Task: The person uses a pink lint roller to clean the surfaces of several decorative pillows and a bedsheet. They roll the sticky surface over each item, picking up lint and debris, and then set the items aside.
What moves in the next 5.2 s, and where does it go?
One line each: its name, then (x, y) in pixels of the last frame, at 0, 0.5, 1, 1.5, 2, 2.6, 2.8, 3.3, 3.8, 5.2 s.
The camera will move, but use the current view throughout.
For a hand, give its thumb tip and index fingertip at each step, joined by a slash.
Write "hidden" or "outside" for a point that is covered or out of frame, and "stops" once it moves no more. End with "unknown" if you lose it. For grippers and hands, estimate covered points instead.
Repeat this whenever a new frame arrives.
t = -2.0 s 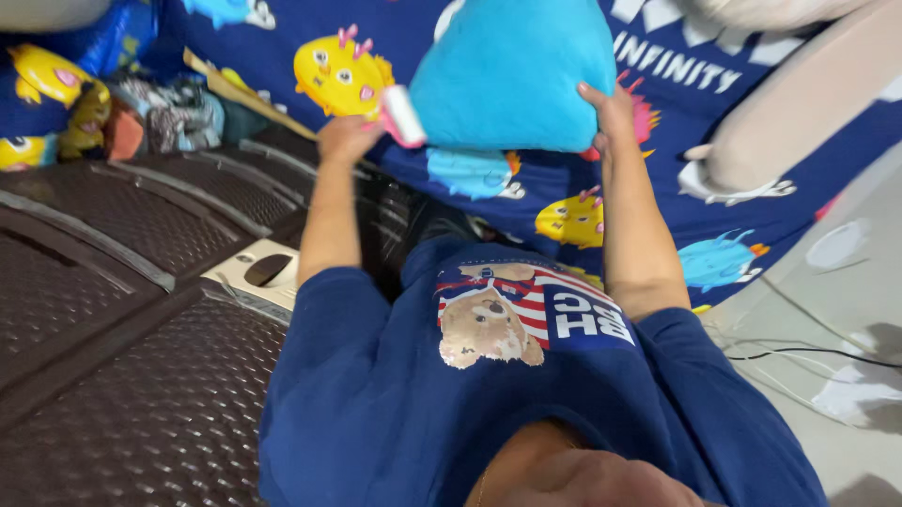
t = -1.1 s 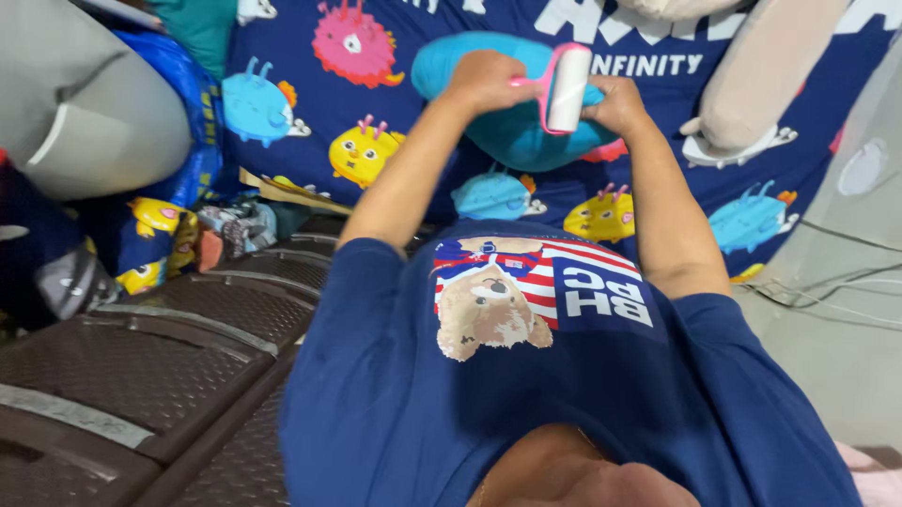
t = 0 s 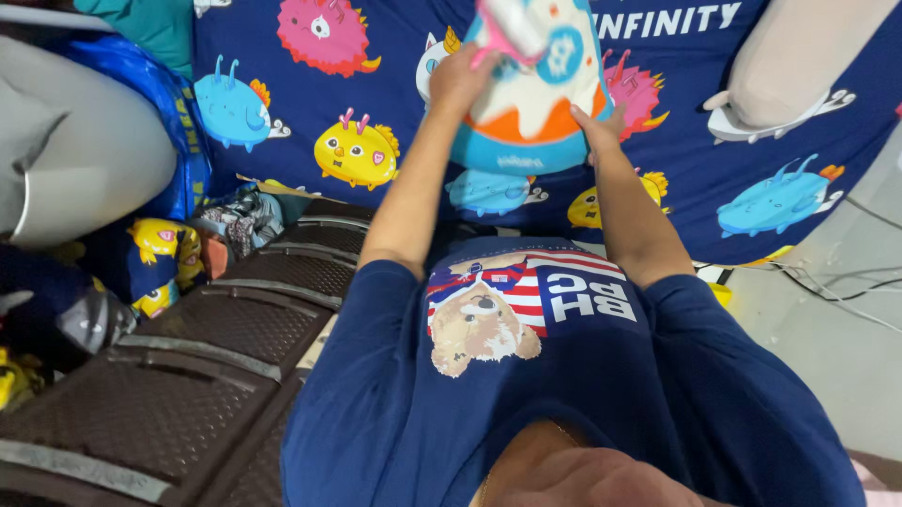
pink lint roller: (507, 31) (396, 96) (451, 120) outside outside outside outside outside outside (701, 106)
blue, white and orange triangular pillow: (533, 85) (517, 106) (514, 108) outside outside outside stops
black, red and gold patterned pillow: (14, 380) (14, 380) (14, 380) (14, 380) (14, 380) (14, 380) (14, 380) (14, 380) outside (620, 76)
left hand: (498, 57)/(479, 55) (385, 102)/(371, 106) (440, 135)/(434, 143) (612, 7)/outside outside outside outside outside outside (676, 151)/(662, 139)
right hand: (570, 112)/(617, 106) (556, 120)/(573, 95) (539, 113)/(557, 99) (767, 17)/outside outside outside outside (156, 315)/(110, 258) outside (763, 140)/(780, 112)

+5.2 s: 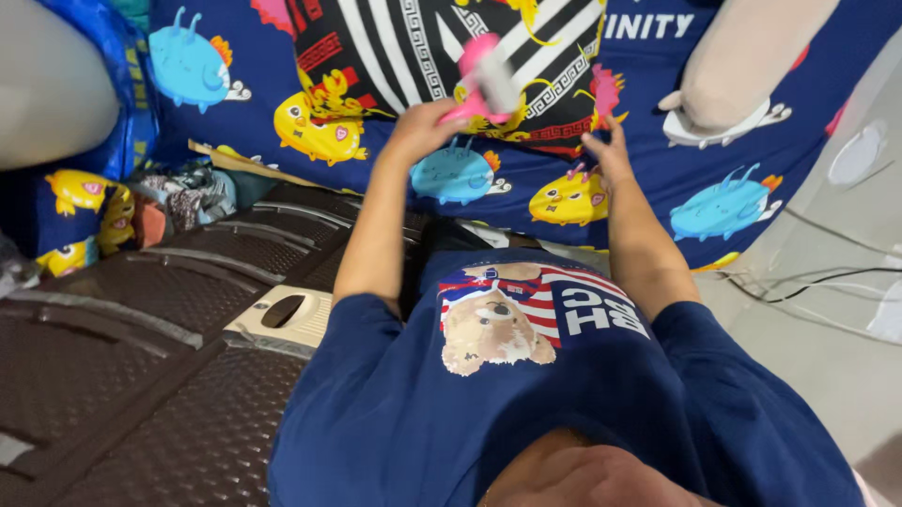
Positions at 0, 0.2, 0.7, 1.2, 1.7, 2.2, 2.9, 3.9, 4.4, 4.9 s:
pink lint roller: (486, 82) (583, 104) (507, 102) (398, 52) (399, 34) (496, 14) outside outside outside outside
black, red and gold patterned pillow: (451, 59) (449, 58) (438, 69) (462, 50) (460, 28) (458, 14) (481, 23) (467, 49) (482, 60) (494, 56)
left hand: (465, 124)/(459, 112) (547, 122)/(537, 111) (483, 128)/(474, 118) (396, 79)/(375, 67) (387, 46)/(355, 45) (475, 26)/(450, 10) outside outside outside outside
right hand: (579, 138)/(595, 115) (581, 145)/(584, 128) (569, 131)/(582, 116) (584, 137)/(591, 119) (576, 139)/(581, 133) (582, 139)/(587, 140) (582, 121)/(592, 94) (512, 137)/(556, 58) (514, 130)/(558, 48) (518, 126)/(561, 36)

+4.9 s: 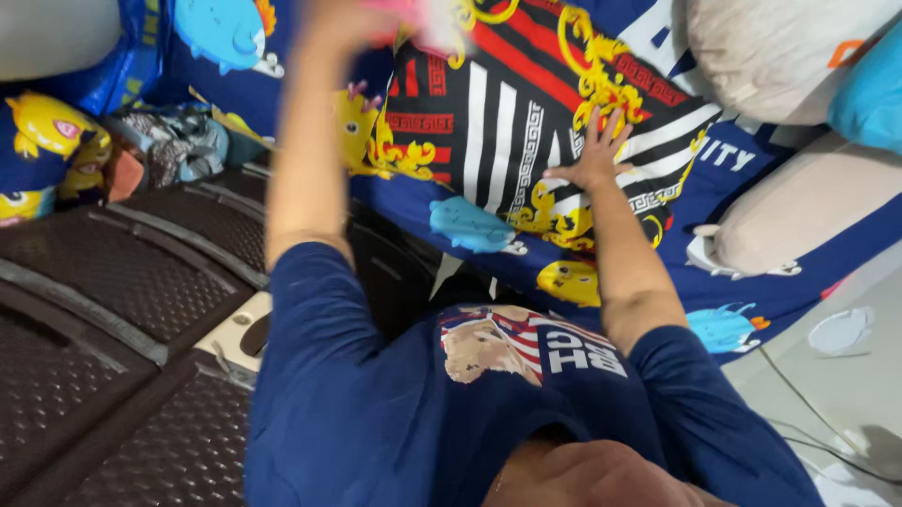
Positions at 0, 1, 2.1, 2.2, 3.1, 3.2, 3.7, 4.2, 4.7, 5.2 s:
pink lint roller: (434, 20) (360, 92) (426, 129) (361, 114) (568, 85) (566, 86) (622, 31) outside outside outside
black, red and gold patterned pillow: (536, 120) (534, 110) (539, 116) (537, 111) (554, 117) (552, 109) (561, 99) (541, 123) (518, 115) (467, 50)
left hand: (424, 44)/(409, 37) (356, 92)/(333, 88) (404, 149)/(383, 142) (348, 122)/(328, 118) (537, 90)/(518, 77) (548, 87)/(524, 68) (602, 28)/(571, 7) outside outside (247, 33)/(231, 11)
right hand: (543, 181)/(597, 108) (552, 159)/(608, 81) (546, 153)/(603, 76) (545, 153)/(603, 78) (553, 164)/(607, 88) (553, 165)/(608, 89) (556, 168)/(612, 91) (604, 151)/(665, 118) (669, 126)/(672, 130) (622, 163)/(632, 145)

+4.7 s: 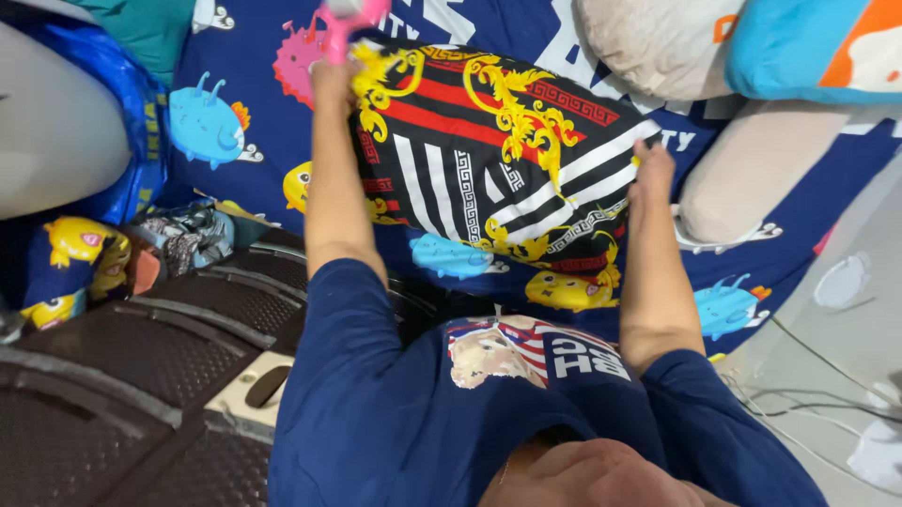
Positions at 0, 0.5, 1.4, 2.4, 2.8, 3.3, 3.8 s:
pink lint roller: (350, 11) (225, 99) (334, 228) (526, 170) (532, 142) (455, 101) (334, 95)
black, red and gold patterned pillow: (493, 158) (427, 114) (442, 193) (416, 154) (428, 169) (450, 177) (472, 191)
left hand: (361, 60)/(352, 42) (248, 144)/(233, 130) (345, 237)/(326, 233) (507, 171)/(499, 163) (515, 151)/(495, 143) (439, 106)/(413, 104) (325, 90)/(298, 94)
right hand: (637, 135)/(641, 138) (596, 177)/(600, 160) (555, 252)/(557, 250) (544, 213)/(548, 218) (552, 191)/(552, 185) (577, 216)/(595, 208) (542, 219)/(590, 190)

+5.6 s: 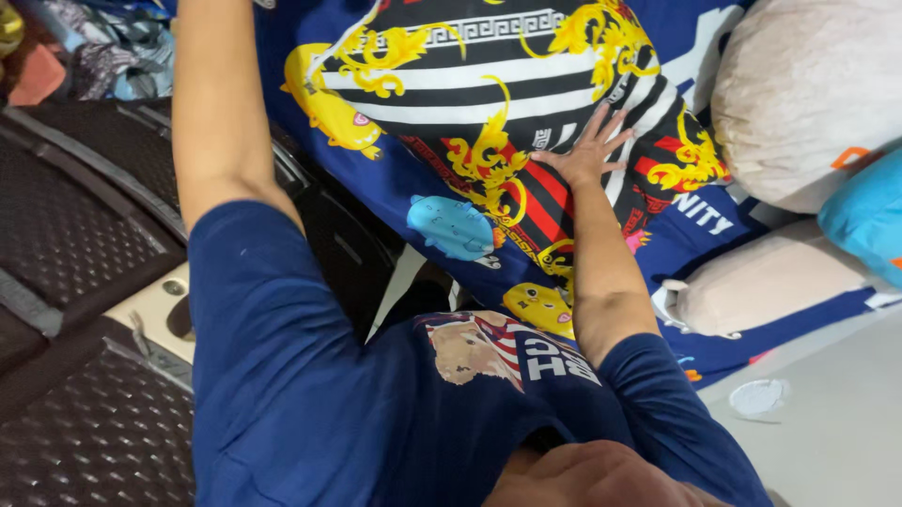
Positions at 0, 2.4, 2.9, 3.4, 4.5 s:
pink lint roller: hidden (307, 79) (368, 19) outside hidden
black, red and gold patterned pillow: (521, 113) (460, 93) (451, 79) (427, 99) (551, 284)
left hand: (452, 43)/(435, 28) (281, 52)/(280, 49) (348, 37)/(340, 39) (381, 26)/(375, 21) unknown
right hand: (534, 161)/(612, 104) (442, 109)/(496, 27) (445, 96)/(502, 14) (441, 99)/(495, 19) (608, 244)/(638, 222)

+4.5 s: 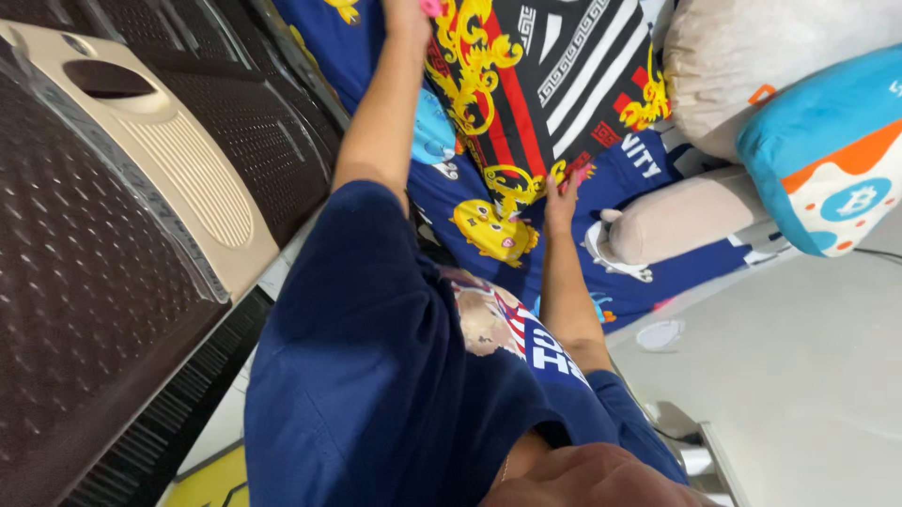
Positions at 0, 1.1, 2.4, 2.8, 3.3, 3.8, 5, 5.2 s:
pink lint roller: hidden hidden outside (575, 92) (493, 149) (401, 61) outside outside
black, red and gold patterned pillow: (543, 63) (534, 57) outside outside outside (507, 66) outside outside
right hand: (547, 170)/(574, 161) (600, 168)/(583, 164) (602, 164)/(571, 149) (601, 170)/(572, 159) (579, 153)/(557, 156) (512, 155)/(499, 155) (531, 57)/(528, 53) outside

